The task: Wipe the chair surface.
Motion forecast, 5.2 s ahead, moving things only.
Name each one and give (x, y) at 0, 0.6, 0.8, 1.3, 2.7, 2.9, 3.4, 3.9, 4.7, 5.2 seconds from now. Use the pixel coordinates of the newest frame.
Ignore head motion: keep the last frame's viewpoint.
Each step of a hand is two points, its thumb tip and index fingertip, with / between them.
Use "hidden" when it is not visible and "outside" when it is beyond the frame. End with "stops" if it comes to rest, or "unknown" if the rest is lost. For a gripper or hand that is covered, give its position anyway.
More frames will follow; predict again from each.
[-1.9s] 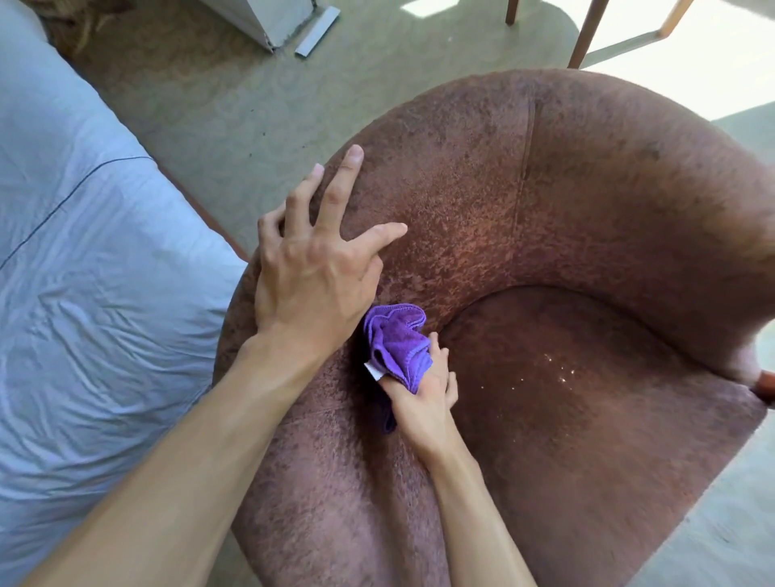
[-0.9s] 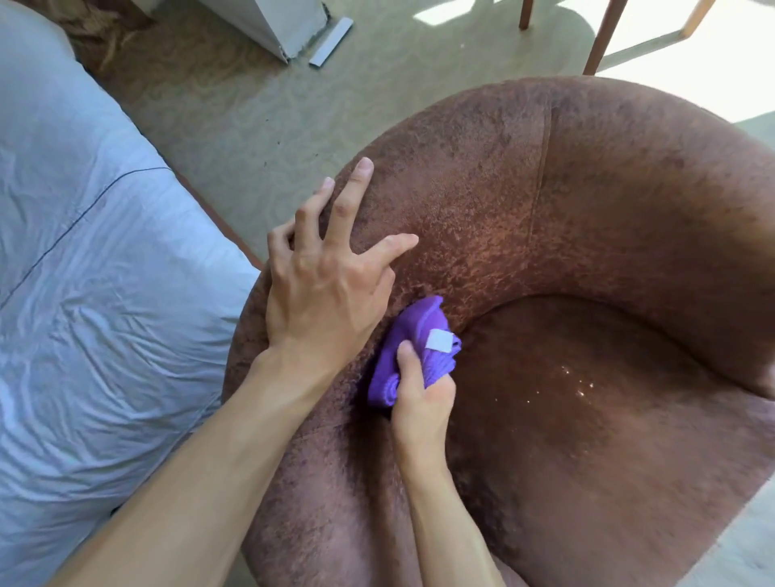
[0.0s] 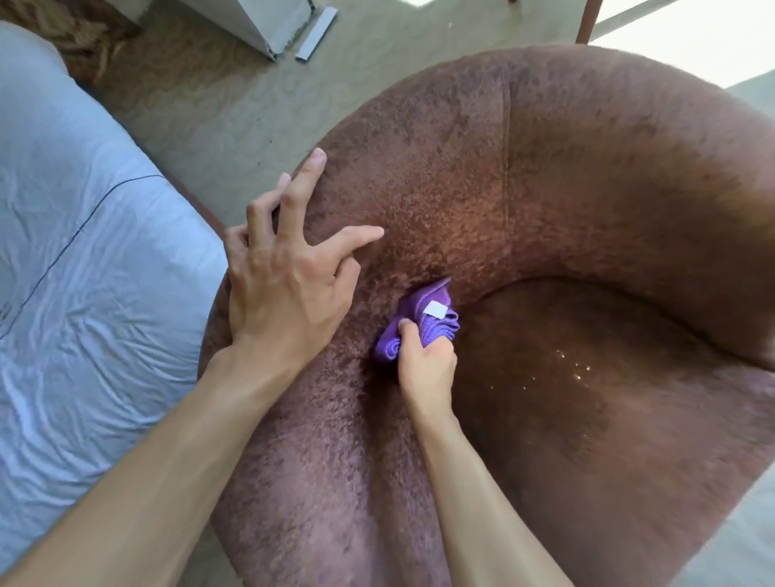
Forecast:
purple rag with white tag: (421, 320) (390, 275) (422, 281) (390, 396) (362, 456) (370, 466) (366, 471) (416, 462) (424, 388) (419, 314)
left hand: (346, 259)/(374, 234) (334, 249)/(342, 224) (337, 252)/(347, 228) (340, 248)/(348, 230) (331, 257)/(346, 229) (326, 288)/(345, 256) (291, 479)/(312, 436) (357, 488)/(356, 437) (380, 428)/(385, 370) (367, 432)/(365, 393)
right hand: (408, 319)/(404, 347) (357, 302)/(372, 274) (385, 301)/(401, 279) (375, 410)/(373, 414) (350, 488)/(369, 499) (361, 497)/(383, 500) (364, 489)/(380, 493) (410, 480)/(422, 498) (416, 390)/(412, 402) (400, 327)/(405, 306)

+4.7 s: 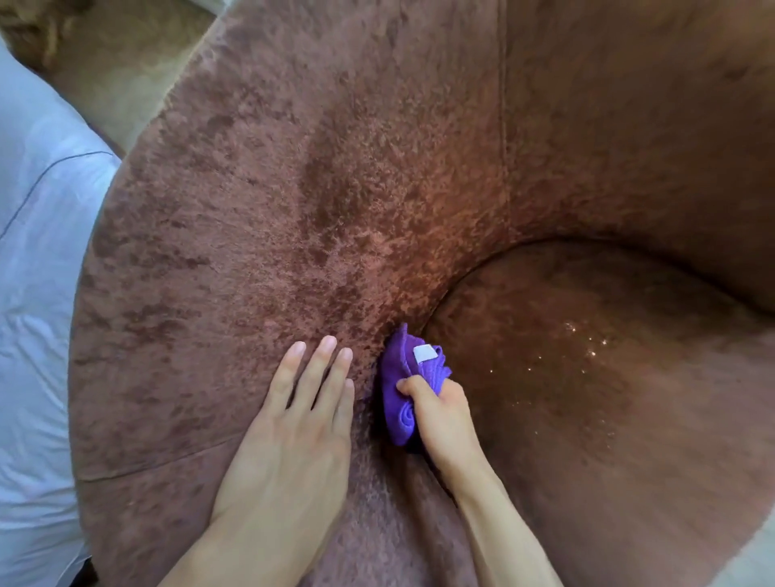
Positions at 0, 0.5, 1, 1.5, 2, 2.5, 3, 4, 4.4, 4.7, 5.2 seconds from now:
purple rag with white tag: (409, 375) (396, 280) (472, 287) (433, 375) (438, 446) (454, 509) (664, 320) (579, 341) (549, 374) (533, 368) (550, 367)
left hand: (349, 429)/(356, 355) (338, 434)/(335, 386) (378, 410)/(362, 373) (400, 408)/(393, 350) (398, 419)/(400, 366) (417, 473)/(414, 420) (472, 386)/(464, 336) (446, 379)/(461, 324) stops
right hand: (399, 379)/(395, 394) (372, 299)/(378, 270) (438, 285)/(433, 295) (414, 396)/(412, 408) (431, 464)/(437, 486) (454, 523)/(466, 549) (632, 349)/(652, 352) (565, 359)/(584, 366) (539, 397)/(556, 405) (517, 393)/(535, 405) (530, 399)/(548, 403)

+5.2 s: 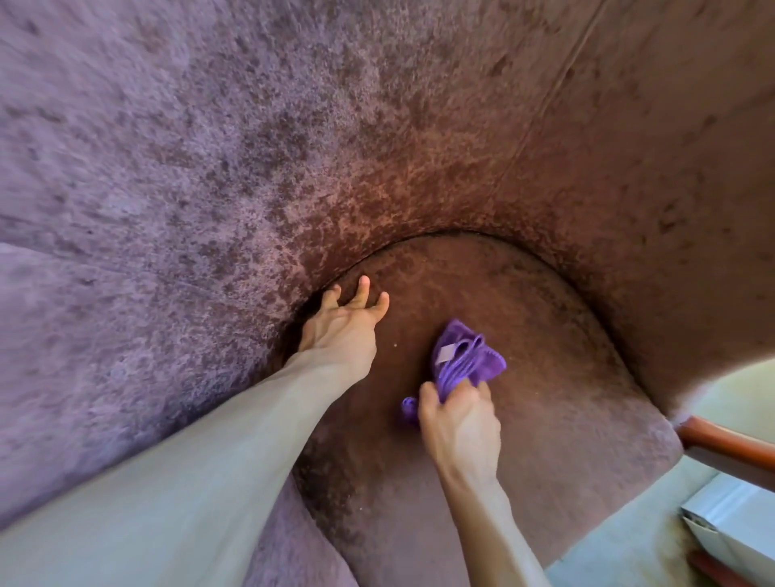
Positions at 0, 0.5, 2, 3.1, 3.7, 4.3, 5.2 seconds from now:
purple rag with white tag: (460, 362) (410, 341) (501, 420) (375, 446) (360, 423) (357, 375) (500, 439)
left hand: (351, 334)/(388, 286) (360, 326)/(389, 286) (343, 330)/(393, 288) (320, 366)/(363, 317) (313, 358)/(363, 320) (360, 330)/(367, 311) (479, 421)/(494, 403)
right hand: (428, 387)/(441, 398) (396, 362)/(409, 383) (490, 431)/(487, 457) (357, 472)/(377, 481) (341, 445)/(367, 449) (331, 407)/(358, 394) (472, 480)/(487, 463)

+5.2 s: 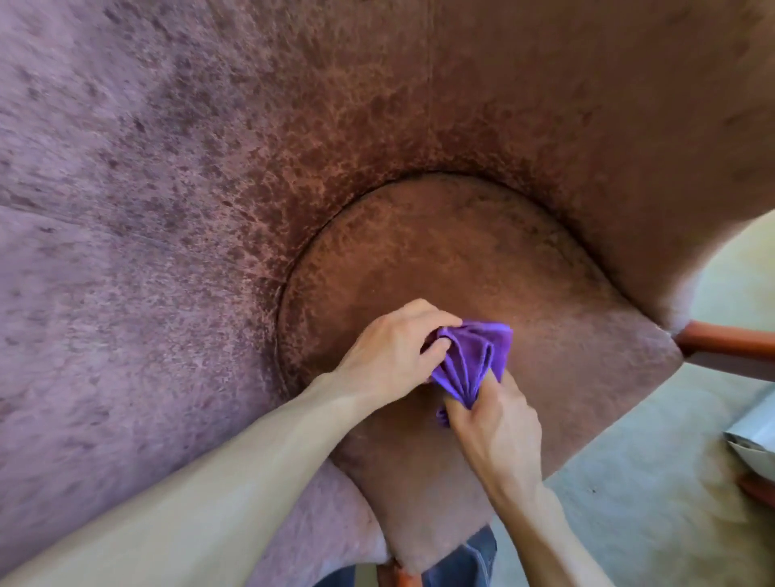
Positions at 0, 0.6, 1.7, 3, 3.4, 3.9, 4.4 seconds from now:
purple rag with white tag: (470, 358) (460, 354) (372, 421) (338, 400) (355, 430) (338, 437) (303, 390)
left hand: (442, 342)/(458, 325) (386, 347)/(405, 322) (318, 311)/(358, 280) (308, 302)/(359, 276) (303, 308)/(358, 279) (300, 304)/(358, 279) (308, 305)/(359, 281)
right hand: (445, 396)/(461, 381) (437, 390)/(451, 391) (349, 445)/(358, 468) (323, 434)/(344, 423) (351, 471)/(364, 460) (353, 466)/(343, 453) (313, 445)/(297, 402)

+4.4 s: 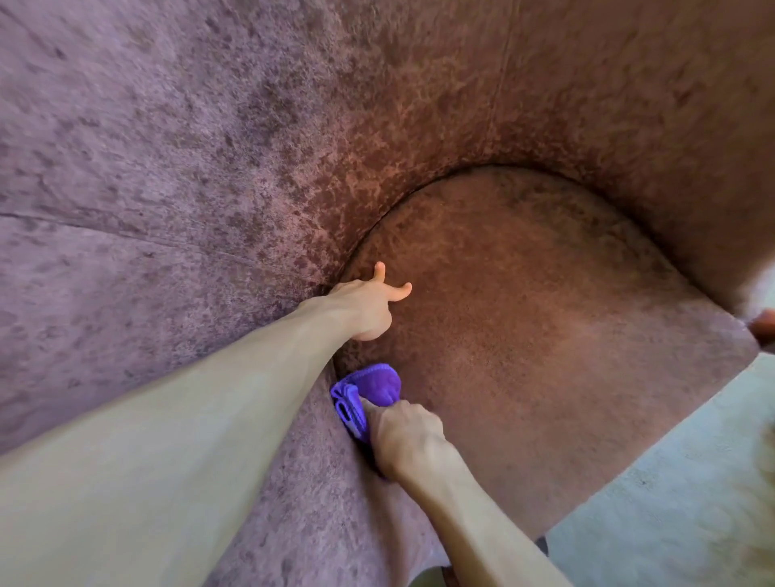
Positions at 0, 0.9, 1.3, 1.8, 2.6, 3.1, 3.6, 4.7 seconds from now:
purple rag with white tag: (364, 396) (359, 387) (415, 375) (390, 398) (614, 351) (434, 485) (432, 431) (604, 318)
left hand: (364, 309)/(411, 281) (387, 303)/(404, 280) (384, 297)/(398, 276) (376, 303)/(409, 282) (393, 311)/(397, 276) (379, 318)/(400, 277) (372, 316)/(402, 278) (372, 317)/(410, 281)
right hand: (381, 451)/(358, 408) (347, 412)/(355, 415) (402, 421)/(420, 418) (396, 444)/(402, 421) (582, 376)/(609, 406) (437, 532)/(447, 505) (444, 477)/(453, 462) (564, 330)/(563, 351)

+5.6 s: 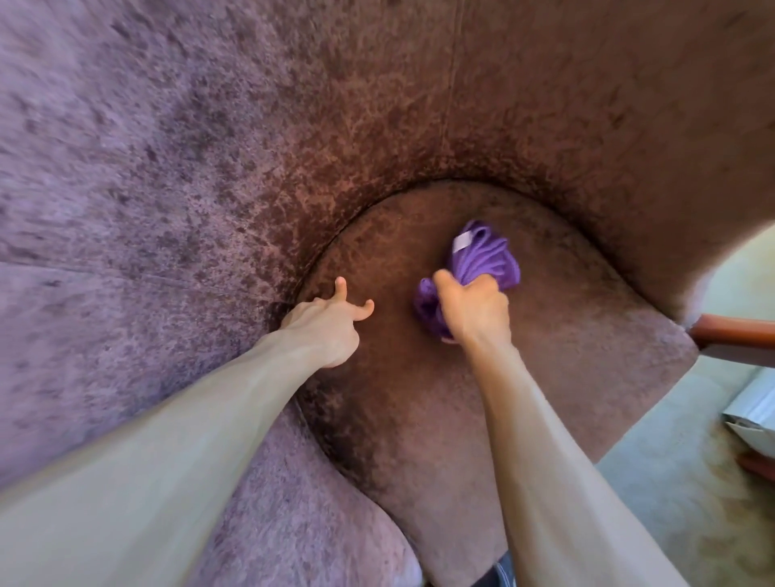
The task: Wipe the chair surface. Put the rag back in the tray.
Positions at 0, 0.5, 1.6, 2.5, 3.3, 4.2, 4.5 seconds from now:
purple rag with white tag: (472, 266) (350, 432) (492, 341) (427, 309) (407, 315) hidden hidden
left hand: (335, 328)/(369, 294) (330, 321)/(373, 294) (334, 317)/(375, 293) (337, 288)/(356, 281) (423, 295)/(437, 266) unknown
right hand: (440, 274)/(464, 291) (351, 477)/(372, 458) (454, 360)/(473, 386) (393, 341)/(412, 352) (400, 395)/(405, 380) unknown

